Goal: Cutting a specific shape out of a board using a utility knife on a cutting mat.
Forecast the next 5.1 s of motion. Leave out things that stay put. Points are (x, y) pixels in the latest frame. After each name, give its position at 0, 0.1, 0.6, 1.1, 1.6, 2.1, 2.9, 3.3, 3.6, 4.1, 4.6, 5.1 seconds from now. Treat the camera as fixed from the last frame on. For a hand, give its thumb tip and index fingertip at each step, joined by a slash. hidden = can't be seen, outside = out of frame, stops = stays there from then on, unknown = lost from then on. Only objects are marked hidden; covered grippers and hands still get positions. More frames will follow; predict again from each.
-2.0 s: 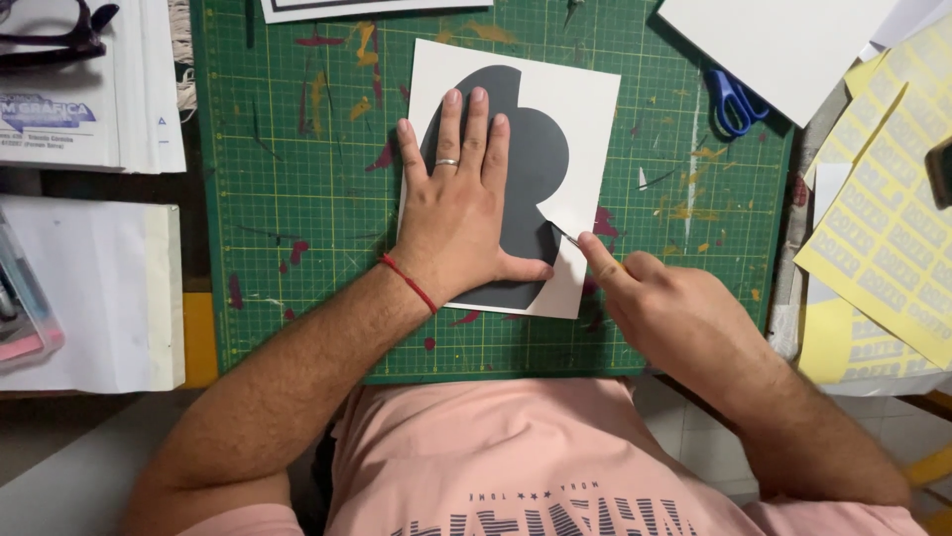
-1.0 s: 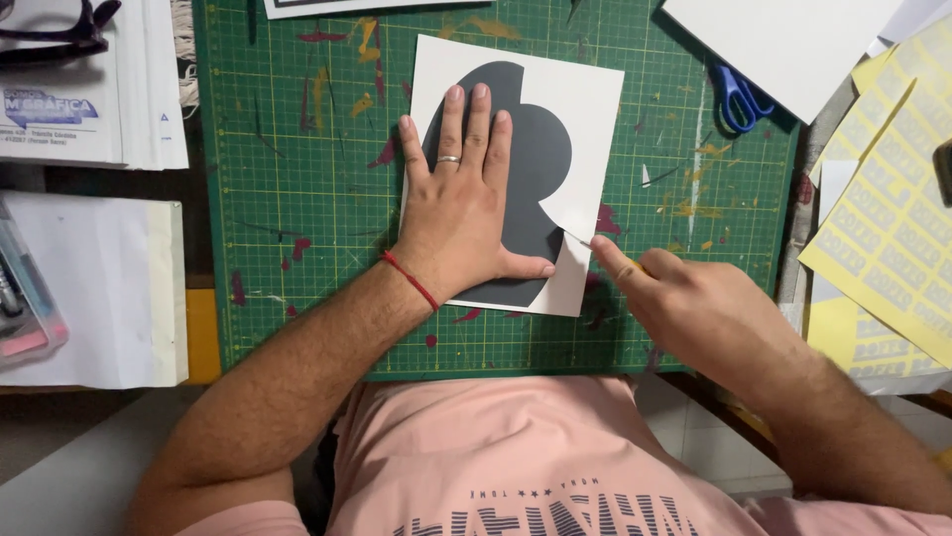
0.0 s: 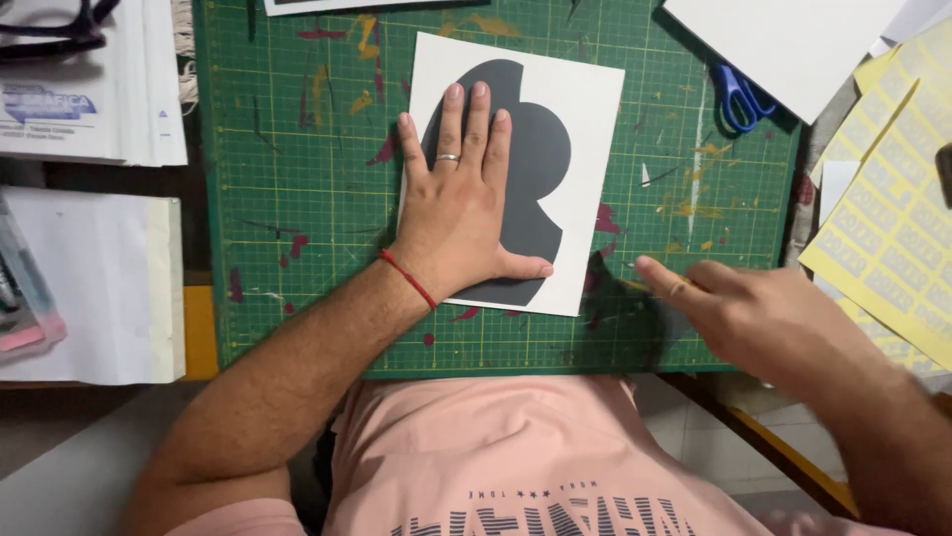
yellow utility knife: (668, 278) (668, 279) (583, 248) (581, 246) (579, 246) (592, 245) (621, 256) (631, 260) (642, 263) (659, 273) (584, 314) (621, 384)
left hand: (547, 270)/(501, 110) (544, 269)/(500, 107) (546, 270)/(503, 110) (547, 272)/(504, 109) (547, 270)/(504, 109) (548, 271)/(502, 109) (549, 270)/(501, 108) (550, 270)/(501, 109) (550, 272)/(501, 109) (548, 273)/(502, 109) (537, 204)/(488, 95) (539, 205)/(488, 97)
right hand: (721, 316)/(640, 259) (733, 312)/(640, 267) (591, 282)/(586, 229) (588, 280)/(582, 224) (587, 280)/(581, 226) (623, 286)/(573, 222) (659, 291)/(591, 237) (666, 293)/(602, 243) (682, 295)/(611, 244) (684, 304)/(632, 257) (554, 329)/(590, 301) (604, 326)/(608, 341)

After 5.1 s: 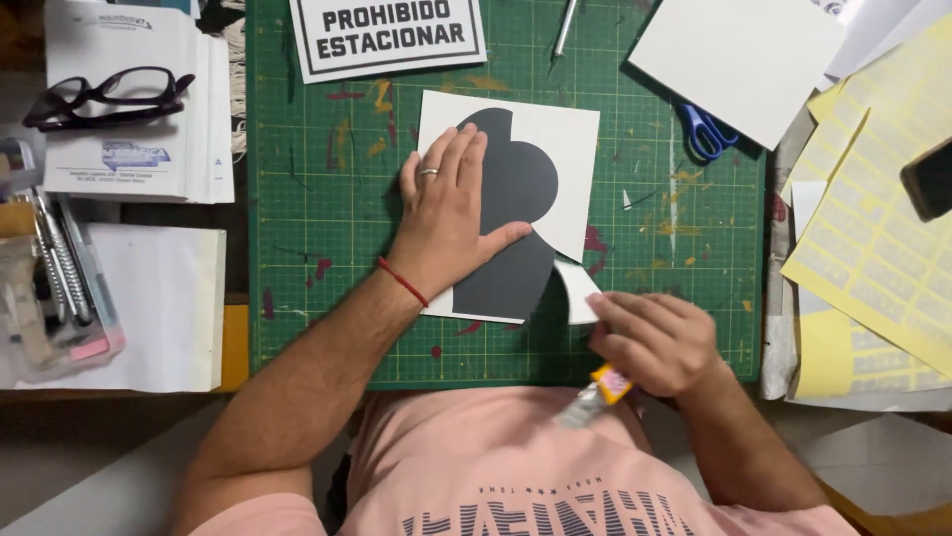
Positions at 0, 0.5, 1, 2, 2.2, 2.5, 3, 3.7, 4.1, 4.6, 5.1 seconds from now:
white board with dark gray shape: (503, 208) (502, 209) (473, 195) (510, 210) (513, 216) (518, 220) (509, 203) (488, 248) (492, 246) (491, 244) (496, 252)
yellow utility knife: (610, 384) (686, 278) (641, 297) (592, 289) (595, 290) (600, 288) (647, 282) (679, 253) (647, 255) (614, 230) (605, 225)
curved white board offcut: (580, 293) (659, 229) (648, 230) (648, 230) (648, 230) (648, 230) (648, 230) (681, 206) (690, 198) stops
left hand: (531, 228)/(483, 139) (529, 230)/(483, 139) (484, 213)/(380, 97) (422, 146)/(444, 168) (425, 149)/(449, 170) (435, 154)/(454, 178) (419, 138)/(434, 161) (498, 197)/(467, 149) (498, 232)/(468, 147) (539, 269)/(509, 171) (544, 265)/(474, 182)
right hand: (591, 330)/(596, 345) (668, 256)/(681, 265) (629, 310)/(631, 286) (586, 298)/(587, 261) (591, 293)/(587, 257) (597, 289)/(597, 249) (627, 296)/(651, 250) (648, 243)/(680, 244) (635, 268)/(647, 214) (611, 255)/(581, 218) (612, 241)/(584, 202)

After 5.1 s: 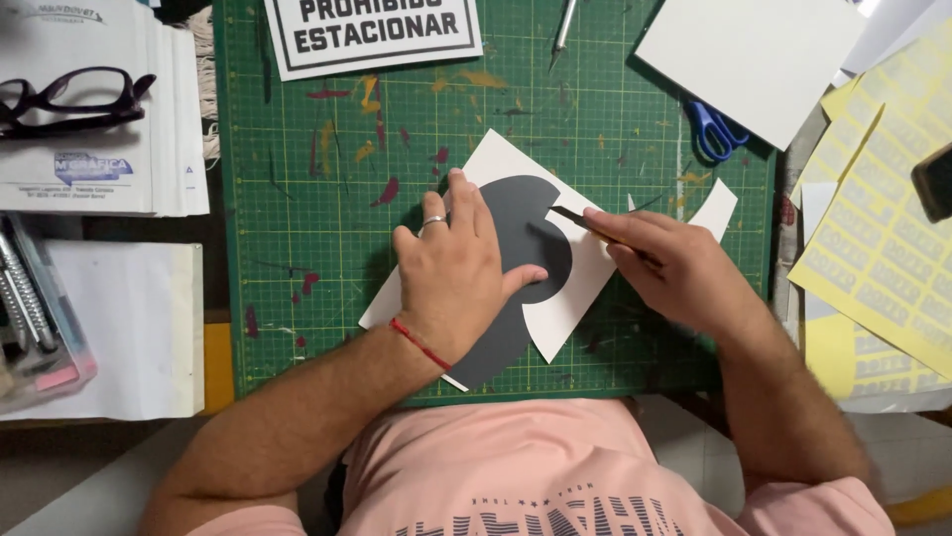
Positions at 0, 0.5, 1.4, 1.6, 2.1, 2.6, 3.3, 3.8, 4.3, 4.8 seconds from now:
white board with dark gray shape: (494, 265) (480, 245) (480, 245) (480, 245) (483, 236) (480, 237) (481, 235) (482, 237) (485, 245) (484, 248)
yellow utility knife: (610, 237) (576, 255) (568, 251) (573, 250) (660, 192) (660, 192) (660, 192) (662, 160) (681, 158) (681, 158)
silver precision craft knife: (567, 22) (567, 22) (567, 22) (567, 22) (567, 22) outside (649, 32) (687, 144) (617, 203) (621, 217)
left hand: (544, 275)/(469, 189) (593, 296)/(590, 264) (579, 283)/(575, 277) (586, 282)/(573, 281) (513, 219)/(482, 152) (511, 221)/(481, 157) (511, 223)/(480, 156) (512, 229)/(477, 164) (511, 240)/(494, 168) (507, 245)/(505, 181)
right hand: (617, 252)/(588, 212) (597, 272)/(565, 217) (587, 264)/(564, 212) (582, 265)/(566, 209) (634, 107)/(627, 108) (565, 19)/(581, 58) (645, 43)/(623, 61) (642, 188)/(657, 157) (579, 217)/(585, 189) (584, 224)/(589, 211)

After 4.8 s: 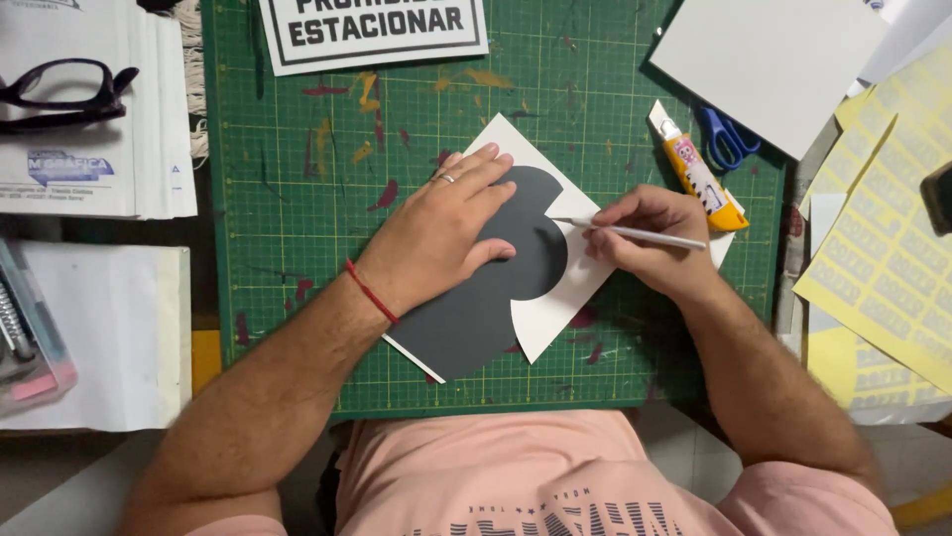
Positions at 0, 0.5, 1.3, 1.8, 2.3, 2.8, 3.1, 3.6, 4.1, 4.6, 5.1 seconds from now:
silver precision craft knife: (632, 232) (628, 236) (621, 241) (620, 241) (620, 239) (623, 239) (626, 240) (626, 247) (625, 256) (629, 260) (647, 169)
left hand: (511, 253)/(511, 187) (511, 253)/(509, 188) (516, 269)/(510, 187) (518, 269)/(509, 189) (531, 284)/(524, 180) (531, 284)/(523, 180) (531, 282)/(522, 181) (532, 283)/(524, 179) (531, 281)/(523, 180) (532, 282)/(523, 179) (532, 274)/(554, 221)
right hand: (591, 235)/(596, 220) (577, 234)/(578, 221) (572, 235)/(576, 227) (574, 234)/(576, 226) (571, 230)/(576, 226) (570, 230)/(578, 231) (572, 230)/(580, 231) (577, 236)/(584, 237) (577, 240)/(584, 238) (578, 244)/(585, 238) (598, 216)/(622, 141)

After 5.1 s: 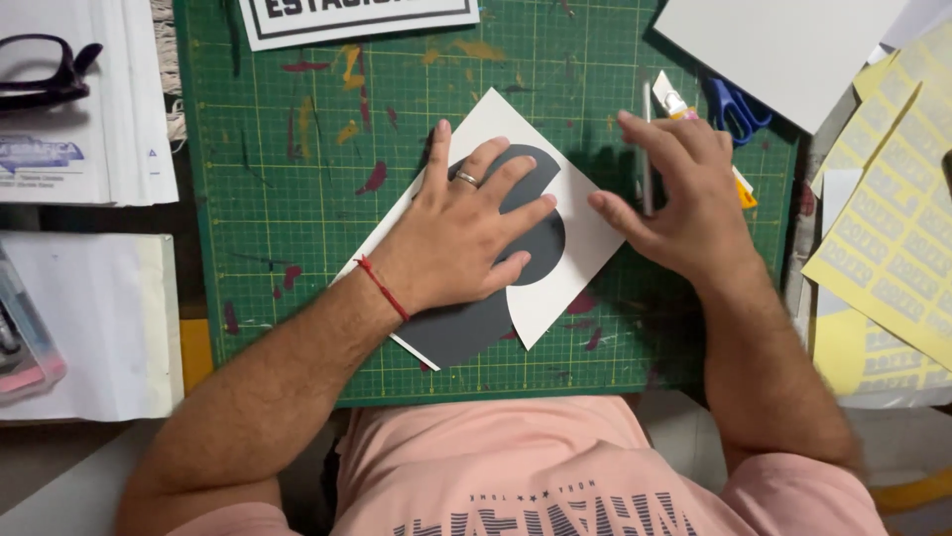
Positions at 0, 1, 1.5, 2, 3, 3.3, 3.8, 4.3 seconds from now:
yellow utility knife: (699, 141) (700, 131) (604, 210) (596, 214) (587, 217) stops
silver precision craft knife: (647, 146) (596, 66) stops
left hand: (527, 259)/(550, 204) (536, 278)/(519, 150) stops
right hand: (596, 197)/(621, 116) (695, 147)/(702, 111) (602, 213)/(569, 189) (604, 222)/(561, 198) (621, 239)/(560, 194) (624, 239)/(560, 196) stops

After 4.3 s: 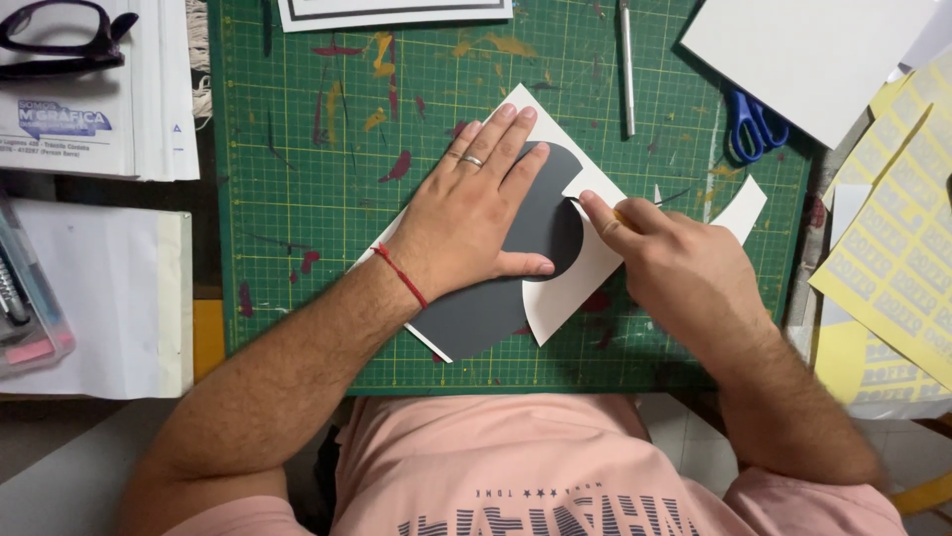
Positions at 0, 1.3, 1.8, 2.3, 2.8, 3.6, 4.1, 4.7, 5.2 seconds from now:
yellow utility knife: (616, 217) (619, 229) (620, 232) (619, 235) (617, 241) (616, 247) (615, 254) (654, 259) (637, 224)
left hand: (552, 274)/(541, 146) (554, 273)/(543, 145) (555, 272)/(542, 144) (555, 272)/(541, 144) (555, 272)/(541, 144) (556, 271)/(541, 143) (556, 270)/(541, 144) (572, 266)/(541, 145) (560, 232)/(454, 190)
right hand: (650, 245)/(588, 198) (644, 261)/(594, 200) (641, 266)/(594, 202) (638, 268)/(595, 205) (628, 274)/(596, 209) (623, 284)/(598, 216) (621, 284)/(597, 222) (666, 289)/(634, 231) (640, 231)/(606, 201)

